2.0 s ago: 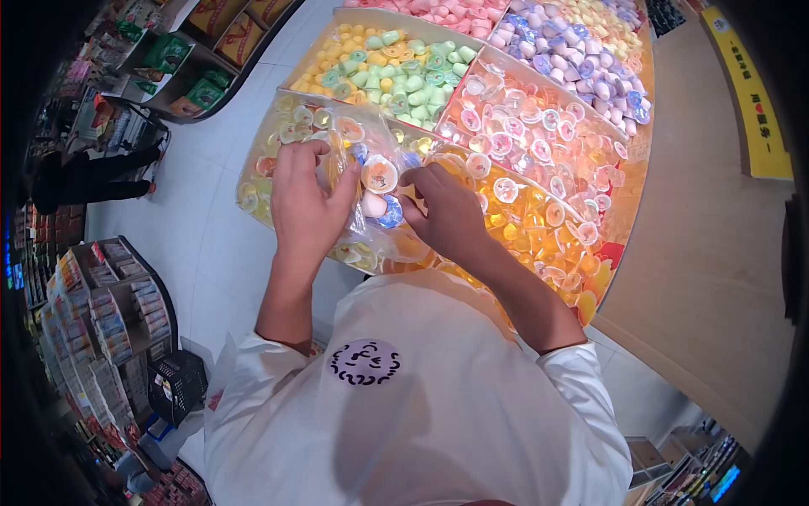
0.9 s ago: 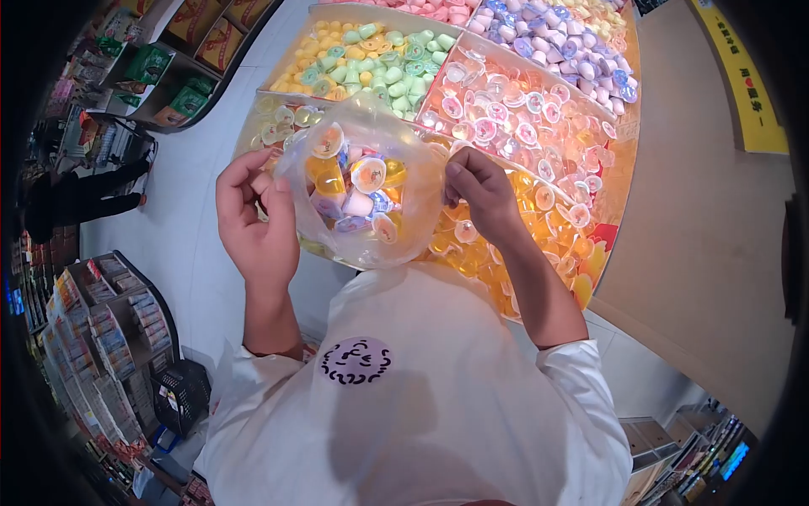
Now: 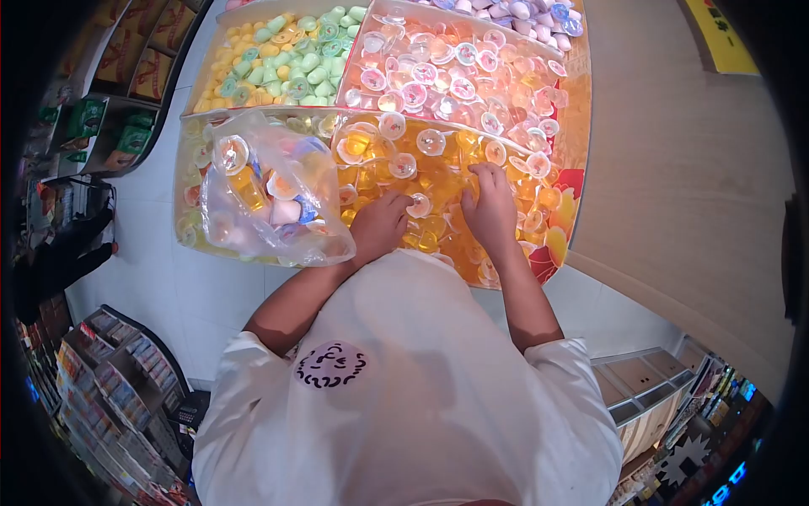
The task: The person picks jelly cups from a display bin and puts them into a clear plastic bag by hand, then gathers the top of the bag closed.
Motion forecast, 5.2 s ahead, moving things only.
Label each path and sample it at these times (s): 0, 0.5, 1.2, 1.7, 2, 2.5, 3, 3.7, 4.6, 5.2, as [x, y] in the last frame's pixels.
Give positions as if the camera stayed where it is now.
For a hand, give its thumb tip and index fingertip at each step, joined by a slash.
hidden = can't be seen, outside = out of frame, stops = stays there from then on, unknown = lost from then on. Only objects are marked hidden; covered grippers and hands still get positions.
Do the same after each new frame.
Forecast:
orange jelly cup: [418, 205] [418, 205] [420, 207] [442, 264] [408, 254] [258, 178] [243, 159] [233, 154] stops
orange jelly cup: hidden hidden [462, 175] [461, 187] [453, 202] [297, 219] [270, 180] [291, 187] stops
left hand: [407, 220]/[411, 208] [396, 204]/[400, 197] [410, 208]/[405, 202] [424, 260]/[421, 261] [373, 251]/[376, 252] [235, 180]/[228, 176] [225, 174]/[211, 163] [210, 183]/[195, 149] [377, 268]/[395, 244] [466, 213]/[466, 196]
right hand: [469, 190]/[473, 171] [463, 183]/[466, 162] [468, 181]/[477, 183] [472, 191]/[479, 194] [465, 206]/[474, 206] [304, 228]/[310, 212] [277, 179]/[278, 169] [302, 167]/[301, 152] [418, 205]/[419, 196] [495, 212]/[497, 198]

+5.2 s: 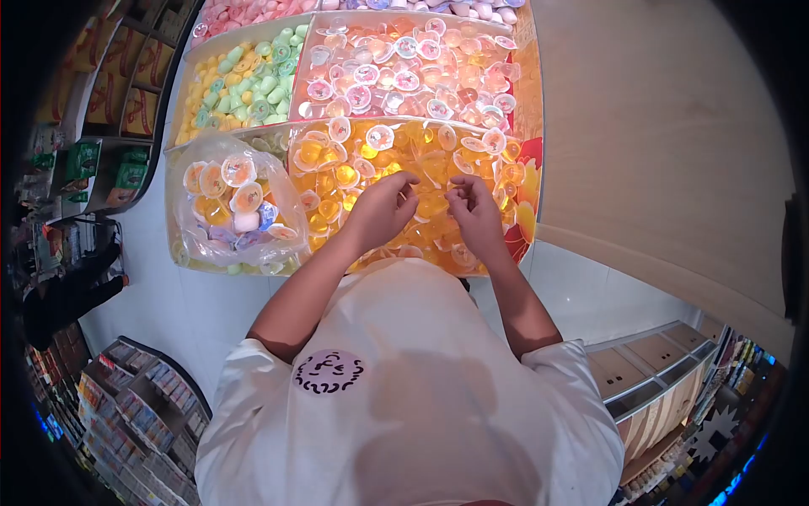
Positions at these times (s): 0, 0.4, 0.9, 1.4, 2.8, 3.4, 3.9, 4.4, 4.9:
clear plastic bag of jelly cups: [235, 200] [235, 200] [235, 200] [235, 200] [235, 200] [235, 200] [235, 200] [230, 217] [236, 215]
orange jelly cup: hidden [430, 160] [424, 162] [408, 177] [297, 208] [187, 227] [193, 231] [190, 226] [193, 225]
orange jelly cup: hidden hidden [456, 164] [450, 166] [391, 181] [196, 223] [204, 218] stops
left hand: [415, 200]/[415, 183] [433, 177]/[421, 151] [434, 171]/[416, 156] [410, 189]/[400, 158] [316, 228]/[298, 199] [205, 235]/[184, 213] [209, 235]/[174, 219] [198, 242]/[196, 245] [208, 239]/[189, 222]
right hand: [449, 195]/[451, 181] [461, 189]/[465, 168] [462, 175]/[453, 169] [456, 171]/[451, 178] [400, 170]/[403, 171] [203, 211]/[201, 206] [210, 205]/[209, 197] stops

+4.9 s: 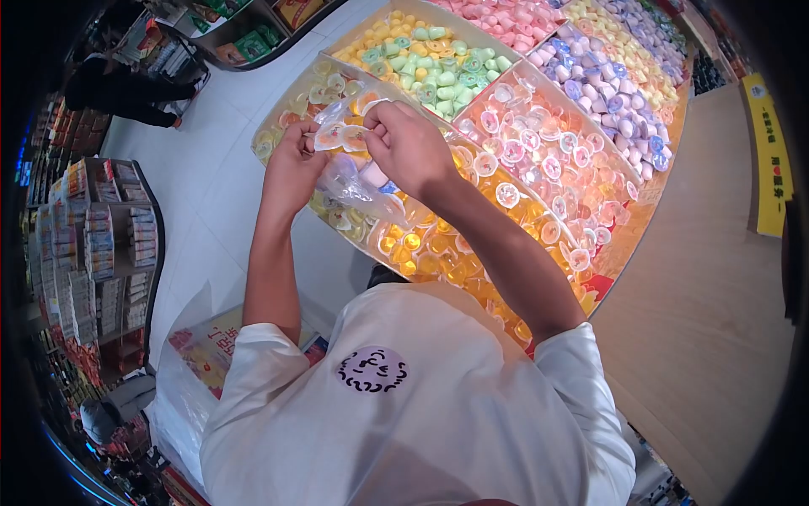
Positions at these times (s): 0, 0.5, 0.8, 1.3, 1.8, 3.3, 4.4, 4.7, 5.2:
clear plastic bag of jelly cups: [354, 158] [354, 144] [369, 144] stops
orange jelly cup: [507, 195] [507, 195] [507, 195] [507, 195] [505, 212] [353, 145] hidden hidden hidden
left hand: [327, 157]/[321, 129] [298, 133]/[287, 112] [313, 141]/[302, 121] [503, 232]/[510, 218] [505, 214]/[507, 198] [354, 150]/[347, 144] [489, 244]/[494, 230] [514, 221]/[522, 195] [516, 219]/[515, 202]
right hand: [366, 137]/[372, 128] [370, 158]/[362, 139] [440, 210]/[436, 194] [505, 254]/[508, 244] [530, 231]/[544, 211] [397, 147]/[403, 139] [521, 261]/[526, 252] [522, 245]/[534, 231] [538, 247]/[554, 233]

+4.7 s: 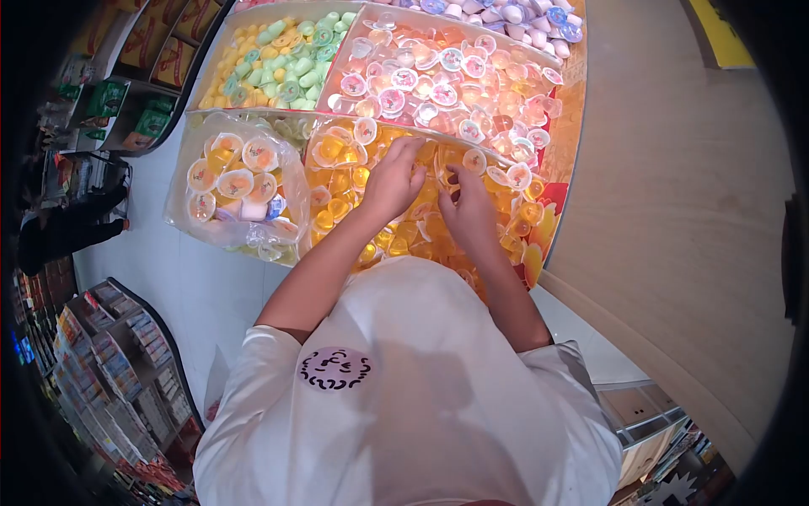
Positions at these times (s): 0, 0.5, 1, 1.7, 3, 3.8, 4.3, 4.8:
orange jelly cup: hidden [421, 152] [419, 165] [319, 223] [221, 206] stops
orange jelly cup: [474, 162] [473, 161] [470, 163] [382, 196] hidden hidden hidden hidden
orange jelly cup: hidden hidden hidden hidden hidden [499, 176] [491, 188] [443, 230]
orange jelly cup: hidden hidden hidden hidden hidden [519, 175] [513, 183] [480, 197]
left hand: [423, 171]/[419, 140] [425, 168]/[416, 151] [417, 168]/[406, 161] [293, 236]/[284, 231] [267, 242]/[262, 230] [491, 178]/[480, 194] [482, 189]/[476, 197] [432, 230]/[426, 240]
right hand: [441, 193]/[449, 171] [458, 187]/[470, 164] [472, 166]/[480, 166] [386, 194]/[395, 196] [318, 245]/[315, 239] [516, 186]/[531, 166] [510, 186]/[524, 175] [485, 195]/[491, 194]

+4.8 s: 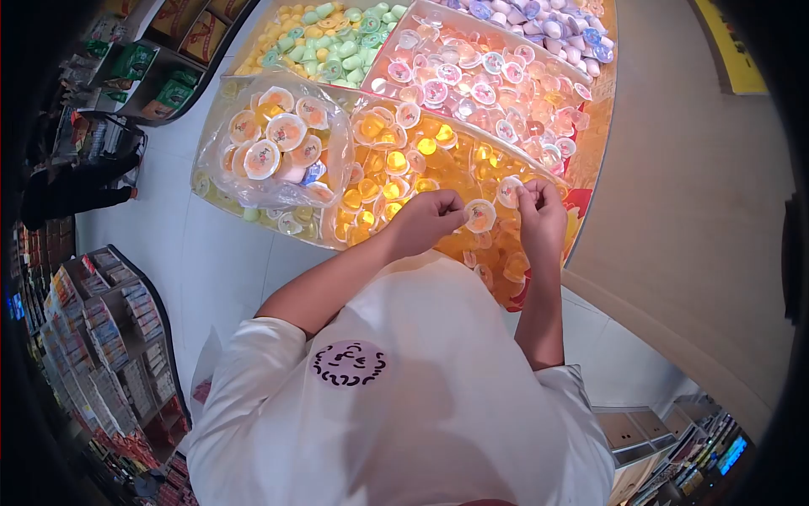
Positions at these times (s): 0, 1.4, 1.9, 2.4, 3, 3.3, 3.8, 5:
orange jelly cup: [479, 215] [264, 161] [264, 161] [264, 161] [264, 161] [264, 161] [264, 161] hidden
orange jelly cup: [511, 192] [327, 174] [338, 180] [338, 180] [338, 180] [338, 180] hidden hidden
orange jelly cup: hidden hidden hidden hidden hidden hidden [500, 244] [352, 185]
left hand: [468, 215]/[460, 224] [294, 219]/[290, 212] [281, 230]/[274, 225] [297, 235]/[290, 201] [313, 243]/[303, 209] [402, 262]/[412, 238] [484, 238]/[491, 220] [285, 167]/[281, 159]
right hand: [518, 189]/[523, 189] [329, 164]/[337, 159] [331, 166]/[347, 159] [350, 173]/[355, 159] [398, 201]/[402, 186] [473, 217]/[478, 207] [499, 257]/[512, 237] [372, 180]/[381, 171]

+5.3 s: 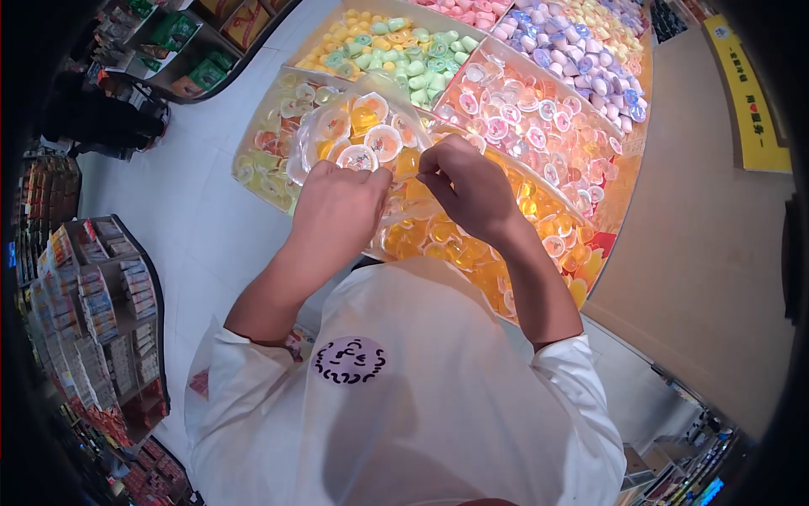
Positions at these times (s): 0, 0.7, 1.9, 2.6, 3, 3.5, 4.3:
clear plastic bag of jelly cups: [360, 142] [360, 142] [360, 142] [360, 142] [360, 142] [366, 152] [371, 158]
orange jelly cup: hidden hidden hidden [503, 247] [438, 211] hidden hidden
orange jelly cup: hidden hidden [551, 245] [538, 241] [483, 210] [416, 184] [427, 182]
left hand: [382, 192]/[374, 190] [418, 229]/[418, 222] [494, 227]/[488, 222] [492, 245]/[486, 247] [418, 213]/[410, 212] [363, 213]/[358, 206] [435, 275]/[440, 258]
right hand: [425, 174]/[427, 167] [470, 198]/[469, 189] [556, 252]/[560, 252] [550, 244]/[550, 249] [503, 212]/[505, 212] [431, 179]/[438, 172] [463, 199]/[467, 189]

